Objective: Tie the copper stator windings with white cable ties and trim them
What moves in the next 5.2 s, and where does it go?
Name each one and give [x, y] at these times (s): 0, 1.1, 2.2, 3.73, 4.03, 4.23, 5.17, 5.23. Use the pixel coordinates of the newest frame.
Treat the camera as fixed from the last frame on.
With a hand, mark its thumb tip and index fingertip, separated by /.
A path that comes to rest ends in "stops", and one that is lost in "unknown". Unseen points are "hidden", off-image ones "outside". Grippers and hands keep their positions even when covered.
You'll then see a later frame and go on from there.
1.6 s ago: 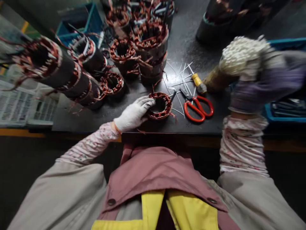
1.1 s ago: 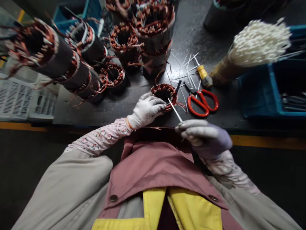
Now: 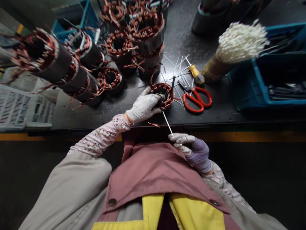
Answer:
white cable tie: [167, 123] [166, 112] [168, 90] [177, 117] [203, 92] stops
white cable tie: hidden hidden hidden hidden hidden [145, 128] [172, 121] [170, 119]
left hand: [159, 110]/[163, 99] [162, 106]/[166, 107] [154, 107]/[163, 102] [146, 106]/[153, 107] [162, 111]/[166, 110] [162, 113]/[164, 109] [163, 110]/[166, 102] [164, 110]/[166, 101]
right hand: [176, 143]/[177, 143] [162, 112]/[163, 114] [175, 69]/[165, 84] unknown

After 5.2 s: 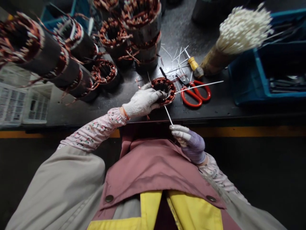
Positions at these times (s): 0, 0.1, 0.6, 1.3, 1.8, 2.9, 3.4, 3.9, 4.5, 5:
white cable tie: [200, 86] [200, 86] [200, 86] [200, 86] [200, 86] [200, 86] [190, 69] [193, 58] [186, 51] [186, 51]
white cable tie: [169, 116] [167, 114] [163, 105] [165, 110] [164, 107] [180, 105] [188, 95] [196, 85] [198, 75] [198, 75]
white cable tie: hidden hidden hidden hidden hidden hidden hidden [175, 111] [166, 114] [167, 114]
left hand: [160, 104]/[163, 96] [160, 104]/[163, 95] [160, 102]/[160, 88] [164, 103]/[165, 103] [162, 103]/[165, 104] [148, 104]/[155, 99] [151, 106]/[156, 101] [155, 107]/[161, 101] [162, 104]/[164, 94] [162, 103]/[164, 93]
right hand: [176, 136]/[171, 134] [172, 130]/[167, 127] [168, 123]/[161, 122] [166, 116]/[166, 116] [163, 106]/[164, 106] [226, 47]/[234, 46] unknown

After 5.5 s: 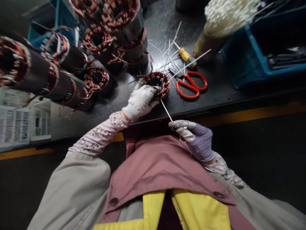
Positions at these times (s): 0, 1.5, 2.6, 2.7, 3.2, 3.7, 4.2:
copper-wound stator: [156, 86] [155, 84] [153, 88] [153, 86] [149, 95] [150, 95] [150, 91]
red-handled scissors: [189, 83] [189, 83] [189, 83] [189, 83] [190, 113] [187, 114] [190, 96]
white cable tie: [167, 111] [161, 97] [166, 107] [166, 107] [166, 107] hidden hidden
left hand: [158, 101]/[159, 91] [156, 96]/[158, 94] [153, 103]/[155, 94] [152, 104]/[155, 94] [151, 110]/[152, 104] [152, 109]/[152, 104] [154, 108]/[159, 94]
right hand: [177, 128]/[175, 125] [156, 99]/[159, 102] [215, 51]/[200, 56] [196, 76]/[197, 70] [188, 112]/[183, 100] [182, 112]/[178, 100] [184, 98]/[182, 86]

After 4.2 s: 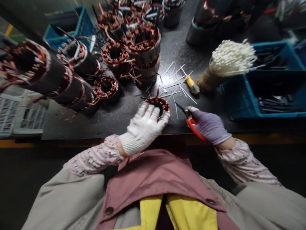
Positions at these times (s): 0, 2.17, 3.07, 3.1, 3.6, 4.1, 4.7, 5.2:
copper-wound stator: [157, 110] hidden [104, 82] stops
copper-wound stator: [115, 56] [113, 48] [156, 114] [155, 116] [157, 113] [161, 108] stops
red-handled scissors: [192, 120] [186, 111] [185, 113] [191, 112] stops
white cable tie: hidden hidden hidden hidden hidden [175, 120] [186, 122] [169, 132]
left hand: [158, 126]/[165, 114] [117, 62]/[104, 1] [152, 128]/[160, 117] [153, 128]/[159, 118] [160, 124]/[159, 121] [160, 125]/[164, 118] [161, 124]/[164, 118] [161, 122]/[162, 113]
right hand: [186, 120]/[186, 109] [187, 111]/[190, 102] [190, 93]/[185, 99] [195, 90]/[190, 96] [239, 65]/[233, 67] [189, 133]/[185, 126] [204, 135]/[203, 131] [176, 159]/[172, 160]

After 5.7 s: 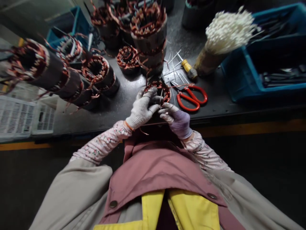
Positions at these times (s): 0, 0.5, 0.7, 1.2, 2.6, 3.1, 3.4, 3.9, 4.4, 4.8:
copper-wound stator: [157, 95] [157, 94] [157, 94] [157, 94] [159, 98] [158, 99] [162, 97] stops
white cable tie: [161, 107] [163, 107] [163, 111] [163, 110] [187, 112] [187, 108] [197, 93] [195, 88] stops
white cable tie: hidden hidden hidden hidden hidden hidden hidden [168, 123] [162, 106] [164, 111]
left hand: [158, 106]/[158, 92] [160, 106]/[163, 106] [161, 105]/[163, 105] [160, 105]/[163, 105] [146, 106]/[155, 107] [148, 109]/[157, 109] [158, 110]/[164, 104] [161, 110]/[162, 105] [161, 106]/[162, 94] [162, 109]/[165, 109]
right hand: [163, 117]/[163, 112] [156, 111]/[162, 114] [158, 112]/[162, 115] [158, 111]/[162, 113] [216, 43]/[222, 46] [258, 9]/[250, 17] unknown

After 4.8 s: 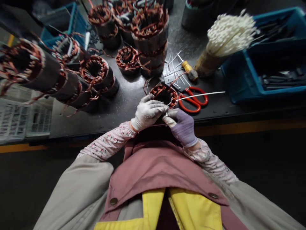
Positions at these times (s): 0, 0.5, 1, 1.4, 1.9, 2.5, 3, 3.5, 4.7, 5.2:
white cable tie: [201, 95] [201, 95] [201, 95] [201, 95] [201, 95] [201, 95] [201, 95] [201, 95] [201, 95] [181, 59]
white cable tie: [165, 113] [166, 112] [166, 112] [166, 113] [167, 112] [167, 112] [168, 113] [166, 110] [178, 116] [187, 100]
left hand: [164, 111]/[166, 112] [164, 111]/[166, 111] [164, 111]/[166, 111] [163, 111]/[166, 111] [165, 109]/[166, 107] [164, 108]/[166, 107] [163, 108]/[166, 107] [164, 108]/[167, 106] [151, 110]/[154, 106] [155, 110]/[160, 101]
right hand: [164, 117]/[165, 119] [165, 114]/[166, 116] [163, 114]/[165, 117] [163, 114]/[166, 116] [172, 141]/[171, 142] [164, 111]/[163, 111] [164, 113]/[163, 115] [164, 116]/[169, 117] [234, 24]/[232, 32] [235, 25]/[238, 21]

